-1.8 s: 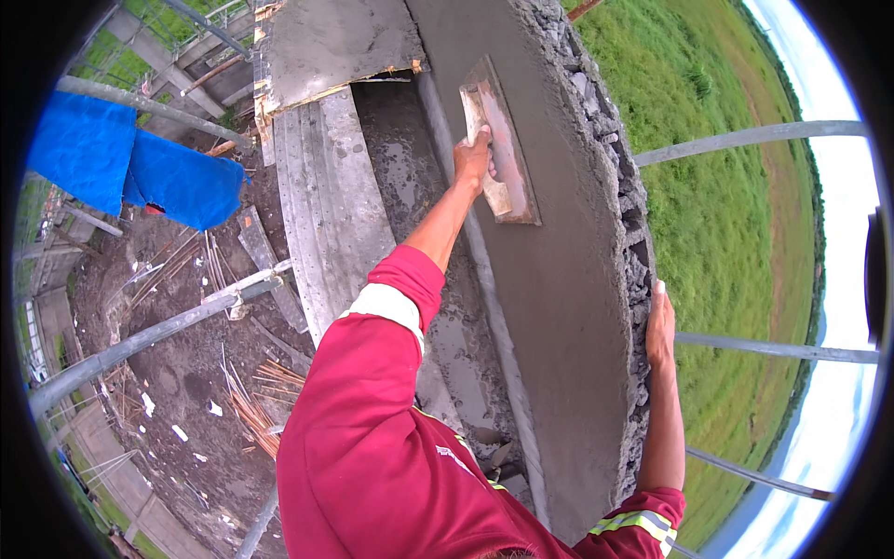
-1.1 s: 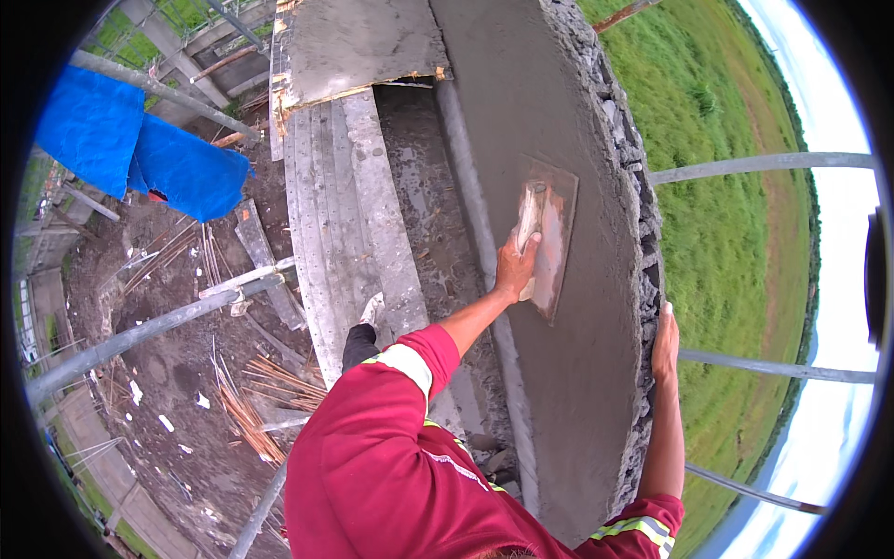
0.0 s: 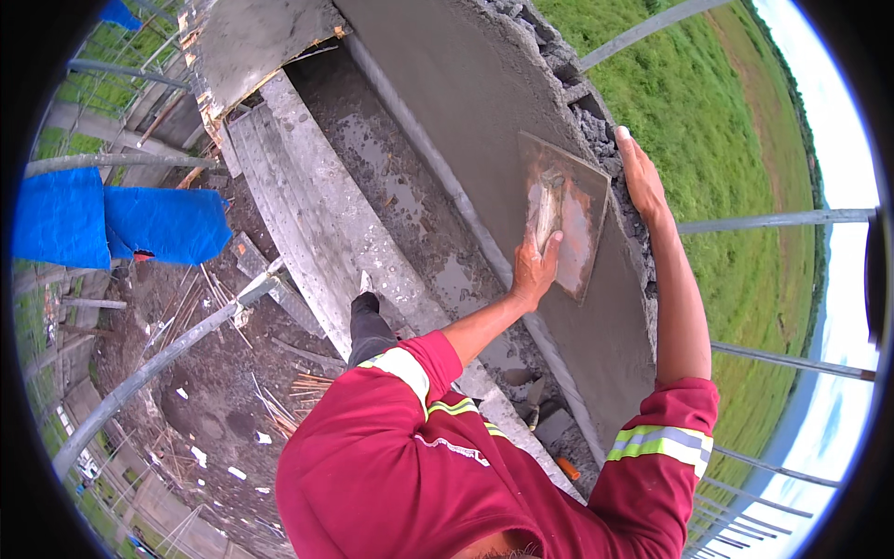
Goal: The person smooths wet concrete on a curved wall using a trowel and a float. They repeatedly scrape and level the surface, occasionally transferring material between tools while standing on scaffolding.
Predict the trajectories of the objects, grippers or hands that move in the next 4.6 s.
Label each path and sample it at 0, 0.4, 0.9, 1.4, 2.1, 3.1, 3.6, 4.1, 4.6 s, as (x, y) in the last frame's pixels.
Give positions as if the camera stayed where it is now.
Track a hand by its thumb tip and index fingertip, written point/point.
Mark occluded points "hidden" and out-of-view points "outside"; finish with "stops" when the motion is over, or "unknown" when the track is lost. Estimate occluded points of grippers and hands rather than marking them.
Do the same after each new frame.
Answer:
rectangular float with wooden handle: (562, 214) (495, 213) (496, 142) (515, 230) (469, 100) (549, 373) (512, 328) (532, 282) (584, 292)
left hand: (557, 232)/(542, 214) (486, 208)/(487, 211) (479, 136)/(481, 141) (512, 229)/(509, 227) (450, 95)/(455, 100) (524, 383)/(545, 379) (670, 205)/(641, 194) (680, 210)/(650, 188) (679, 205)/(654, 174)
right hand: (624, 133)/(622, 134) (620, 133)/(621, 131) (609, 128)/(616, 127) (619, 133)/(622, 134) (616, 140)/(618, 138) (522, 374)/(518, 363) (517, 340)/(508, 328) (532, 298)/(527, 288) (583, 304)/(574, 295)

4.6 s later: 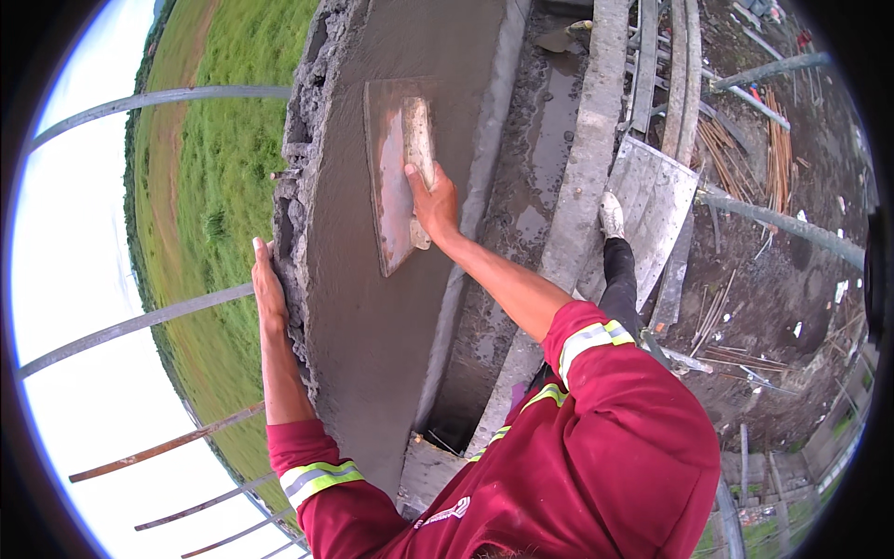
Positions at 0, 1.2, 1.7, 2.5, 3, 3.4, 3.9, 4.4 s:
rectangular float with wooden handle: (401, 170) (435, 74) (437, 22) (457, 8) outside outside (471, 73) (425, 85)
left hand: (255, 241)/(273, 244) (255, 249)/(273, 257) (256, 253)/(276, 259) (264, 249)/(282, 265) (261, 276)/(269, 286) (264, 284)/(267, 291) (261, 278)/(268, 285) (267, 247)/(287, 254)
right hand: (407, 166)/(416, 165) (441, 65)/(444, 73) (439, 15)/(445, 25) outside/(464, 10) outside outside (483, 64)/(478, 75) (449, 61)/(441, 75)

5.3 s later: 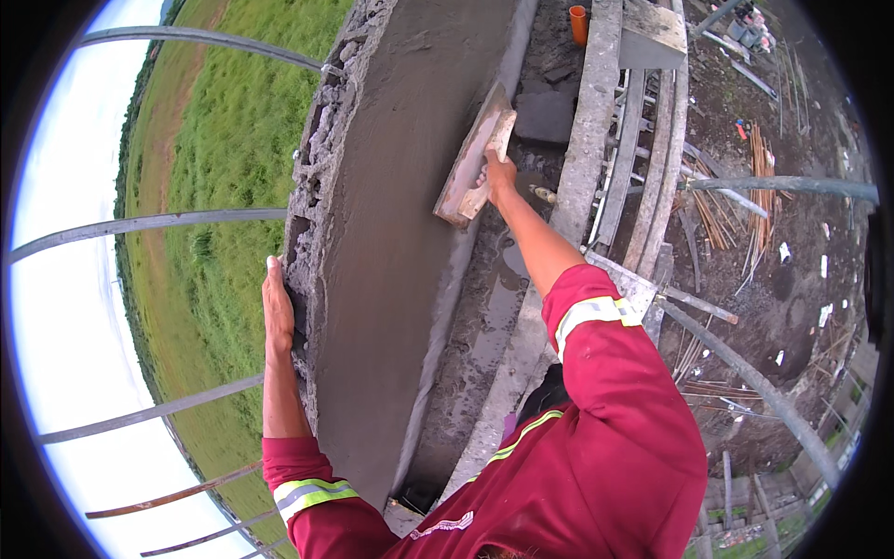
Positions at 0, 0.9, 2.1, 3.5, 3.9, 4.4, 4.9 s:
rectangular float with wooden handle: (475, 157) (428, 96) (426, 150) (442, 103) (407, 82) (457, 58) (400, 112)
left hand: (271, 259)/(286, 258) (273, 270)/(290, 267) (275, 269)/(288, 267) (268, 275)/(281, 273) (270, 278)/(280, 276) (273, 276)/(284, 274) (266, 278)/(276, 277)
right hand: (487, 144)/(487, 155) (438, 83)/(441, 92) (436, 141)/(436, 147) (451, 93)/(452, 104) (424, 80)/(430, 82) (467, 44)/(466, 55) (421, 110)/(425, 112)

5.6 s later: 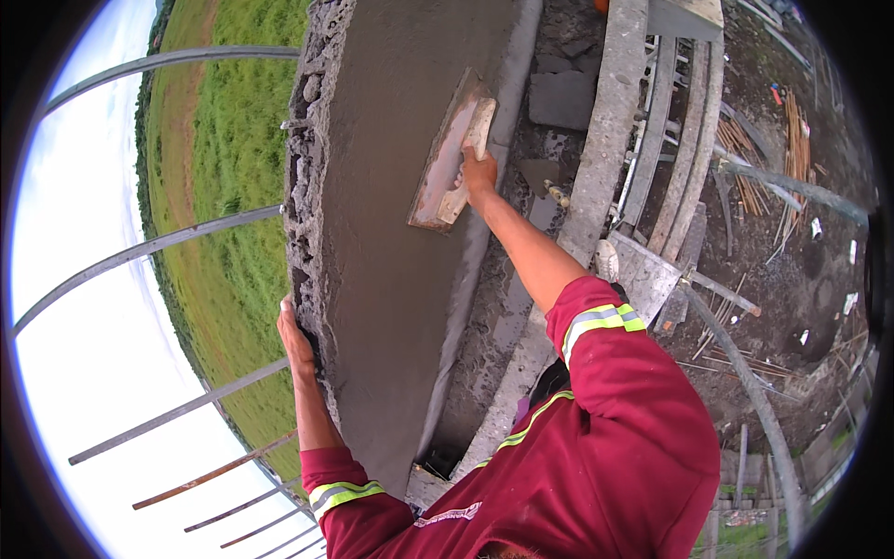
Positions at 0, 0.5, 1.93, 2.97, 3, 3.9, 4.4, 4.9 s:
rectangular float with wooden handle: (453, 154) (406, 321) (414, 60) (380, 322) (381, 310) (435, 182) (422, 139) (453, 195)
left hand: (281, 302)/(297, 293) (284, 302)/(298, 293) (299, 288)/(312, 275) (298, 272)/(312, 254) (298, 274)/(311, 256) (290, 292)/(302, 282) stops
right hand: (465, 143)/(464, 150) (424, 307)/(419, 316) (425, 23)/(427, 37) (389, 336)/(396, 320) (389, 324)/(398, 306) (448, 176)/(448, 182) (439, 130)/(442, 136) (469, 180)/(464, 190)

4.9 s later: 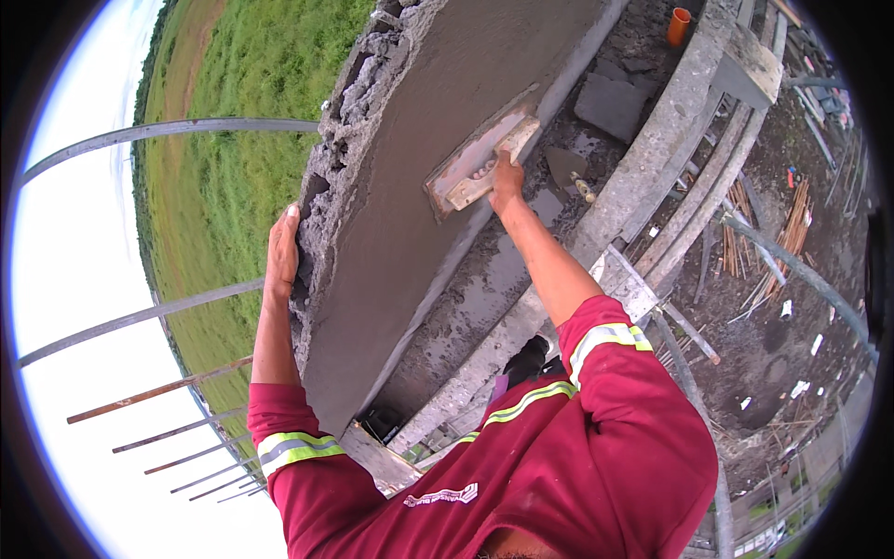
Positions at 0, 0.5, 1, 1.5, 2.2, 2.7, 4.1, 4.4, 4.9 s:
rectangular float with wooden handle: (482, 157) (410, 252) (501, 31) (694, 52) (721, 301) (651, 397) (699, 379) (751, 335) (785, 263)
left hand: (291, 211)/(298, 207) (293, 214)/(300, 209) (293, 212)/(301, 210) (304, 199)/(315, 186) (328, 158)/(337, 143) (319, 160)/(332, 151) (300, 163)/(310, 172) (304, 170)/(316, 184) (298, 180)/(313, 197)
right hand: (503, 147)/(494, 155) (438, 244)/(425, 246) (543, 32)/(531, 22) (718, 40)/(692, 30) (729, 307)/(725, 313) (661, 398)/(669, 403) (708, 378)/(709, 383) (757, 341)/(754, 345) (795, 271)/(793, 272)

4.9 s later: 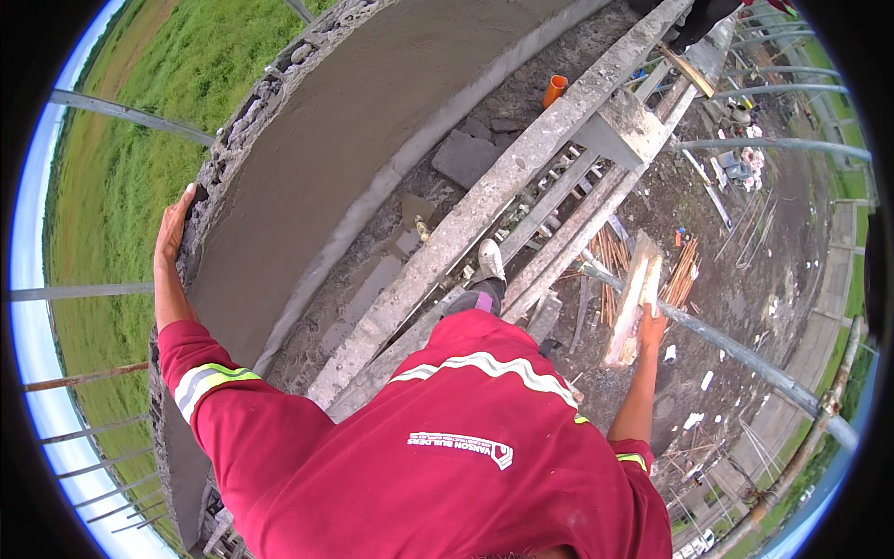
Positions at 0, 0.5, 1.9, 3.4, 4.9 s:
rectangular float with wooden handle: (634, 299) (641, 289) (683, 239) (646, 261) (636, 172)
pointed masonry trowel: (418, 214) (418, 214) (443, 172) (509, 103) (507, 63)
left hand: (190, 188)/(198, 207) (189, 199)/(192, 213) (449, 203)/(445, 210) (506, 118)/(501, 131) (506, 114)/(509, 121)
right hand: (645, 304)/(644, 307) (653, 288)/(656, 293) (694, 237)/(681, 233) (656, 262)/(645, 257) (656, 222)/(641, 219)

